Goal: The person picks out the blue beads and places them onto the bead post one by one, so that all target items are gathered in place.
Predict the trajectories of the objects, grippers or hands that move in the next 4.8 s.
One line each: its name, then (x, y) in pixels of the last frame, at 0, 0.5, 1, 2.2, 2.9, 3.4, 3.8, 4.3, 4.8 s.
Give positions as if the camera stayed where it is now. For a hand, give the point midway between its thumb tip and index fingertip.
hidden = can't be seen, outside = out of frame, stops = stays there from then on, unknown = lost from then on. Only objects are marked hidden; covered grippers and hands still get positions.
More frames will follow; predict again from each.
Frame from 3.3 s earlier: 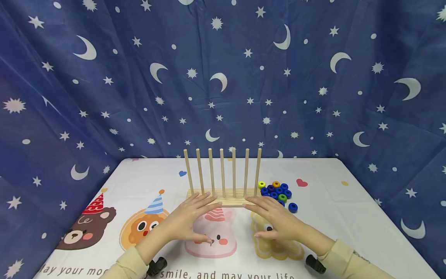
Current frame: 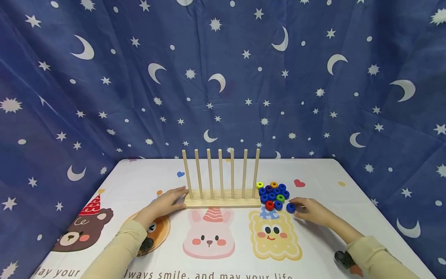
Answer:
blue bead: (291, 208) (291, 208) (291, 207) (289, 203) (273, 199) (264, 192) (258, 187) (249, 183) (240, 178)
right hand: (291, 210) (290, 211) (290, 210) (287, 206) (272, 201) (264, 194) (256, 188) (248, 185) (240, 180)

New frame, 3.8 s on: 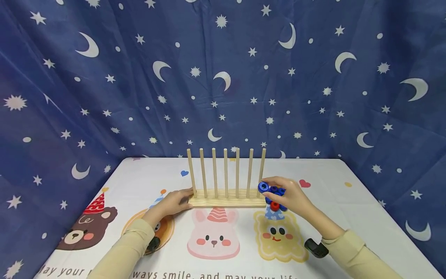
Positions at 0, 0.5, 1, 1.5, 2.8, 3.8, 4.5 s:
blue bead: (263, 187) (255, 183) (245, 178) (234, 172) (198, 145) (200, 146) (205, 195)
right hand: (262, 188) (254, 185) (246, 179) (235, 172) (197, 146) stops

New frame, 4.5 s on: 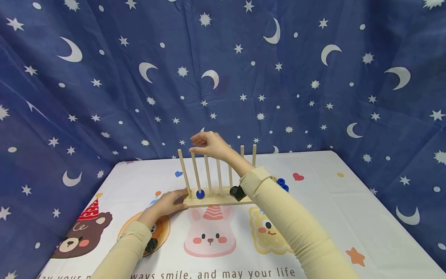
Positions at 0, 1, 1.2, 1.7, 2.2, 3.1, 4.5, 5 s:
right hand: (190, 145) (197, 144) (207, 150) (233, 173) (254, 178) (277, 172) (287, 189) (286, 190)

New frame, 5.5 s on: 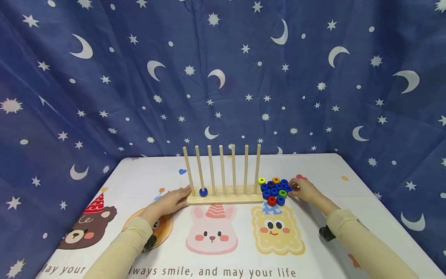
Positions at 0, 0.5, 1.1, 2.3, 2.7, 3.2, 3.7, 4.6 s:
blue bead: (289, 188) (288, 188) (288, 187) (273, 186) (270, 186) (266, 188) (259, 189) (248, 187)
right hand: (288, 192) (288, 191) (288, 189) (273, 186) (270, 187) (267, 188) (259, 191) (247, 188)

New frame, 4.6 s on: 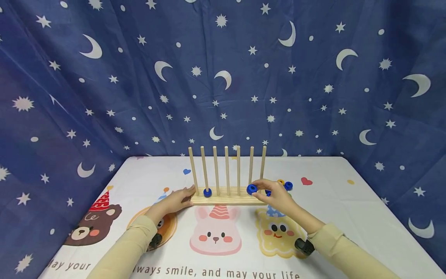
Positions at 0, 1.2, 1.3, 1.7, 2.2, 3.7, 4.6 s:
blue bead: (252, 189) (232, 172) (230, 170) (222, 159) (213, 145) (207, 188) (207, 188)
right hand: (252, 190) (232, 173) (230, 170) (222, 159) (213, 146) (201, 145) (215, 143)

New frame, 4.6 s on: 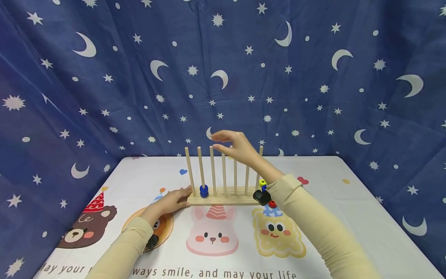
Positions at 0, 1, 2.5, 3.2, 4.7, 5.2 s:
right hand: (212, 143) (240, 149) (272, 179) (279, 193) (281, 204) (279, 204)

